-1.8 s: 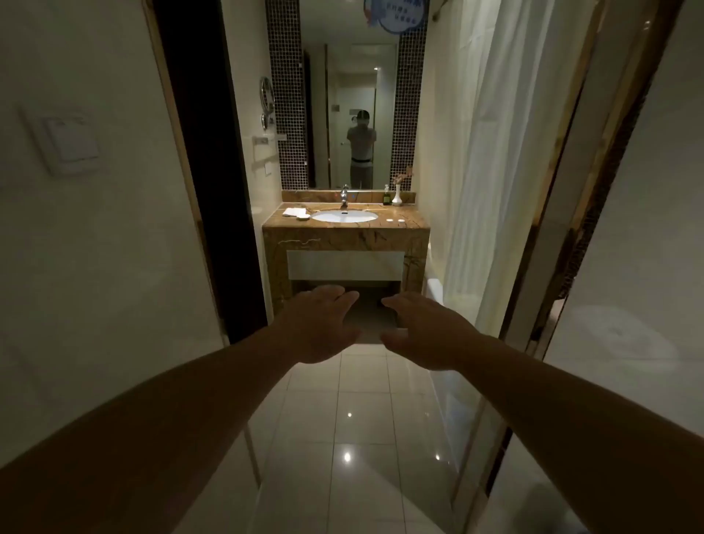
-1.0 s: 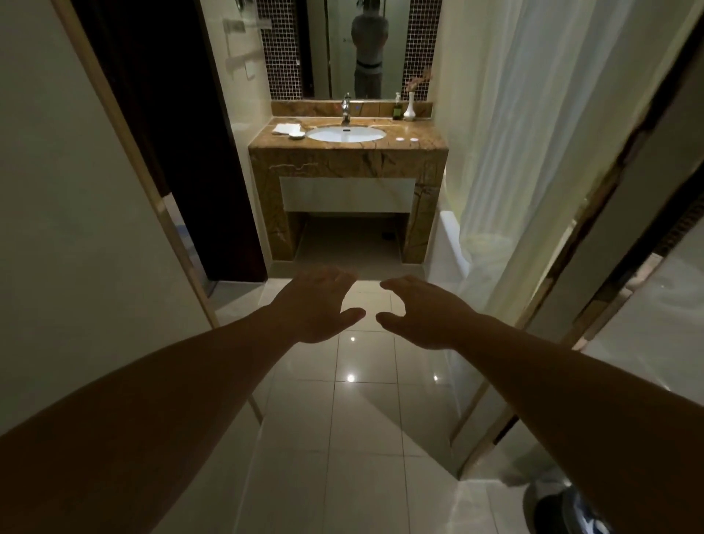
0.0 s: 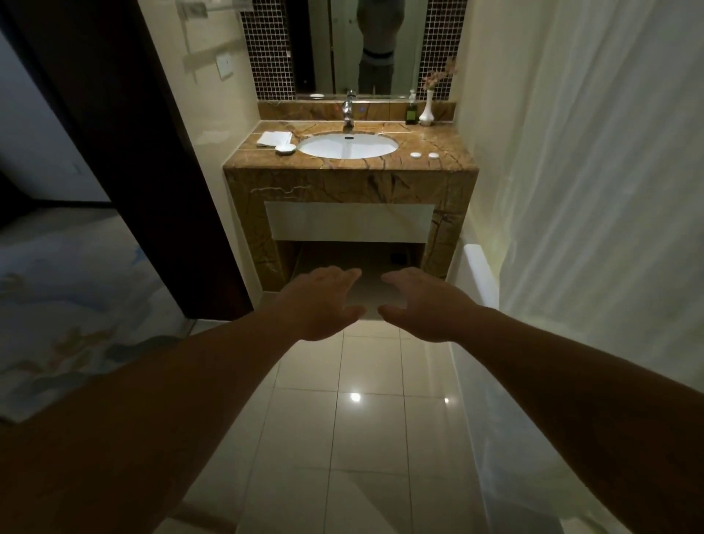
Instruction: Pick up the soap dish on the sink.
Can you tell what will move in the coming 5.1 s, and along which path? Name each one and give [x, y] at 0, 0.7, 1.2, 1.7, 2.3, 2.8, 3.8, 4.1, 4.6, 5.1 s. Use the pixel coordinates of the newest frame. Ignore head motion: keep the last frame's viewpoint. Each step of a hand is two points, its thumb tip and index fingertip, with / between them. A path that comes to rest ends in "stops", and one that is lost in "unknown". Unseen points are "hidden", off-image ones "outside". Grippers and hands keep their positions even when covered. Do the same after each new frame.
white shell-shaped soap dish: [285, 149] [285, 149] [285, 149] [285, 149] [285, 149] [285, 149] [285, 149] [288, 150] [289, 151] [298, 142]
left hand: [365, 306]/[356, 264] [358, 190]/[356, 169] [368, 156]/[364, 139] [350, 133]/[347, 124] [343, 125]/[340, 118] [331, 124]/[327, 118] [297, 143]/[291, 137] [294, 152]/[286, 142] [294, 154]/[287, 142] [302, 145]/[299, 132]
right hand: [376, 306]/[384, 271] [367, 192]/[373, 177] [375, 152]/[378, 141] [359, 130]/[361, 124] [350, 120]/[351, 117] [337, 119]/[338, 116] [309, 129]/[309, 129] [307, 133]/[307, 132] [308, 134]/[308, 134] [315, 132]/[315, 131]

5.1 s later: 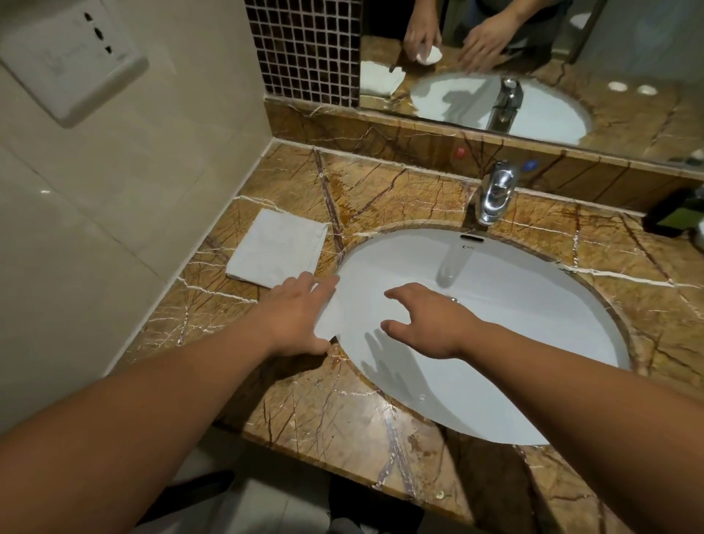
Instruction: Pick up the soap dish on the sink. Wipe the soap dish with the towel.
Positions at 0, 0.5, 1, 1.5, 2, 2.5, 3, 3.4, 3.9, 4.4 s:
white shell-shaped soap dish: [327, 316] [404, 300] [413, 295] [424, 289] [415, 286] [396, 278] [379, 266] [375, 249] [375, 244] [370, 259]
small white towel: [277, 250] [277, 250] [277, 250] [277, 250] [277, 250] [281, 244] [281, 235] [356, 245] [352, 244] [354, 250]
left hand: [333, 347]/[338, 276] [399, 330]/[423, 265] [403, 304]/[460, 272] [439, 316]/[425, 237] [413, 296]/[397, 245] [305, 265]/[297, 251] [296, 239]/[295, 235] [363, 242]/[360, 251] [357, 222]/[360, 201] [362, 234]/[369, 216]
right hand: [380, 320]/[385, 286] [461, 313]/[467, 282] [483, 308]/[484, 277] [452, 286]/[452, 296] [439, 278]/[441, 277] [411, 262]/[418, 267] [401, 267]/[403, 264] [378, 242]/[380, 240] [385, 225]/[379, 228] [386, 249]/[370, 242]

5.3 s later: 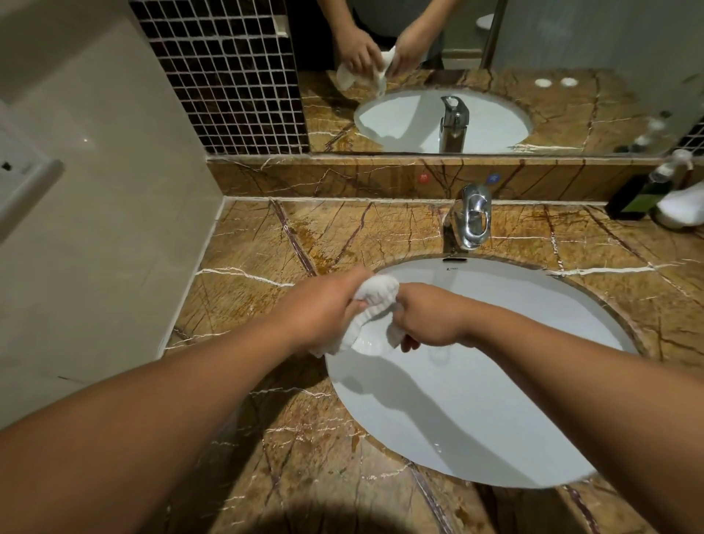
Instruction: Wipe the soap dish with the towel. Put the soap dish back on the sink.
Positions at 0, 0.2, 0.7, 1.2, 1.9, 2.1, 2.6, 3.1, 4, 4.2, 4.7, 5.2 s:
white shell-shaped soap dish: [374, 331] [382, 302] [390, 313] [392, 318] [399, 289] [393, 291] [388, 305] [374, 303] [358, 324] [369, 319] [478, 320] [590, 289]
small white towel: [365, 308] [352, 303] [364, 308] [360, 310] [386, 307] [379, 313] [382, 324] [366, 323] [234, 340] stops
left hand: [366, 301]/[374, 286] [354, 278]/[352, 266] [366, 286]/[367, 271] [369, 287]/[375, 273] [389, 331]/[402, 322] [385, 318]/[400, 304] [387, 337]/[397, 323] [380, 345]/[391, 324] [316, 304]/[325, 310] [338, 307]/[343, 317] [446, 317]/[447, 315] [558, 288]/[559, 292]
right hand: [396, 322]/[381, 326] [403, 310]/[386, 310] [399, 291]/[395, 295] [396, 291]/[388, 305] [412, 288]/[393, 295] [402, 301]/[389, 310] [399, 313]/[385, 321] [388, 315]/[372, 321] [379, 314]/[369, 309] [392, 313]/[376, 307] [520, 323]/[510, 324] [653, 304]/[640, 306]

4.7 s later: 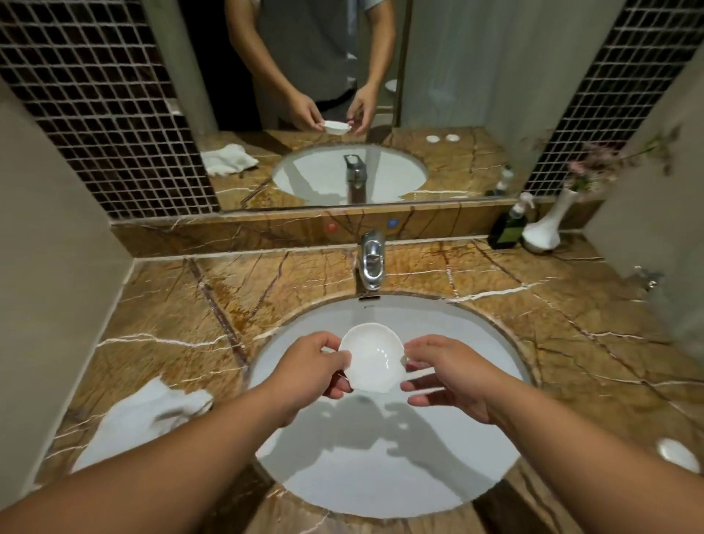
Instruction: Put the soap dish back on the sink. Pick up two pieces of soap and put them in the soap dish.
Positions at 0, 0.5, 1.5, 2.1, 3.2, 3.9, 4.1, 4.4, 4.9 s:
white shell-shaped soap dish: [372, 357] [468, 314] [444, 264] stops
round white soap: [678, 455] [678, 455] [678, 455] [678, 455] [678, 455] [678, 455] [678, 455] [679, 472] [665, 470]
left hand: [345, 358]/[347, 356] [443, 317]/[446, 319] [421, 270]/[425, 265] [414, 258]/[426, 258] [484, 301]/[486, 315] [604, 400]/[608, 406] [628, 425]/[610, 419] [663, 458]/[631, 431] [646, 467]/[625, 434]
right hand: [406, 355]/[401, 357] [516, 321]/[508, 323] [462, 250]/[457, 256] [460, 242]/[449, 259] [559, 296]/[551, 307] [677, 391]/[671, 403] [691, 408]/[690, 426] outside/[686, 438] outside/[697, 444]

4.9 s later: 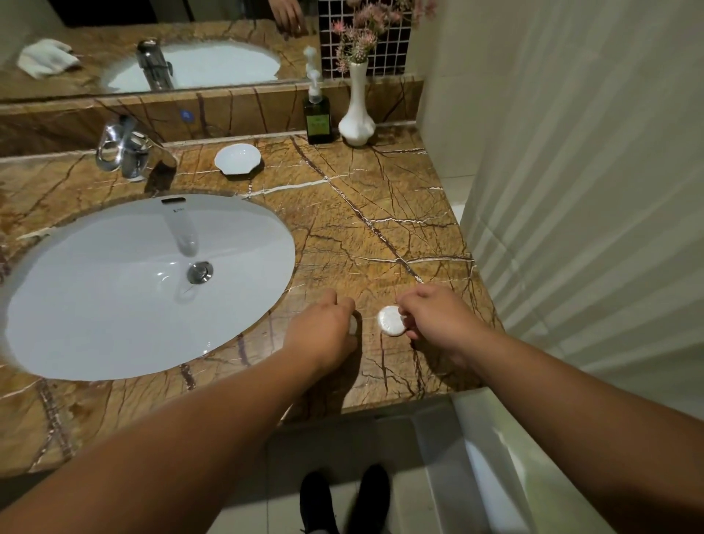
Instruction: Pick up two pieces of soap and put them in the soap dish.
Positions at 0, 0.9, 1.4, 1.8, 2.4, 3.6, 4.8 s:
round white soap: [352, 325] [319, 307] [283, 261] [217, 207] [197, 168] [247, 162] [228, 161]
round white soap: [392, 320] [388, 319] [347, 253] [281, 199] [248, 166] [267, 166] [237, 159]
left hand: [355, 327]/[352, 302] [329, 311]/[322, 282] [293, 263]/[287, 234] [218, 210]/[215, 180] [193, 168]/[194, 145] [242, 152]/[240, 152] [207, 157]/[210, 141]
right hand: [401, 297]/[391, 302] [383, 328]/[385, 302] [334, 267]/[341, 234] [264, 205]/[273, 181] [231, 168]/[240, 149] [256, 165]/[262, 146] [229, 160]/[235, 144]

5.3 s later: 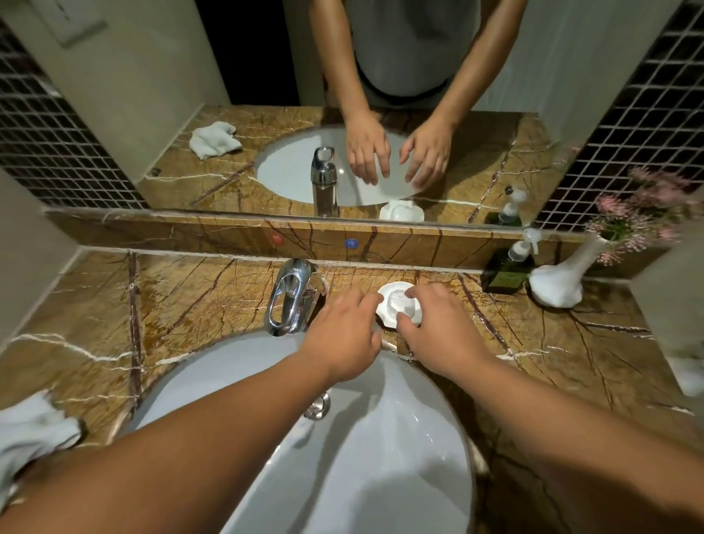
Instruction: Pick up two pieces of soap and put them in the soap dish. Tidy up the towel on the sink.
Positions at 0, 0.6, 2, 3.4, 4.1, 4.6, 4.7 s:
small white towel: [31, 437] [31, 437] [31, 437] [74, 421] [87, 418] [85, 425] [87, 426]
left hand: [377, 325]/[380, 294] [338, 389]/[342, 339] outside/[23, 438] [6, 388]/[13, 383] outside/[32, 388] [34, 455]/[58, 409] [33, 457]/[55, 412]
right hand: [399, 311]/[405, 289] [362, 363]/[366, 327] [57, 486]/[87, 437] [38, 408]/[60, 393] [58, 422]/[106, 371] [26, 467]/[63, 405] [29, 464]/[69, 407]

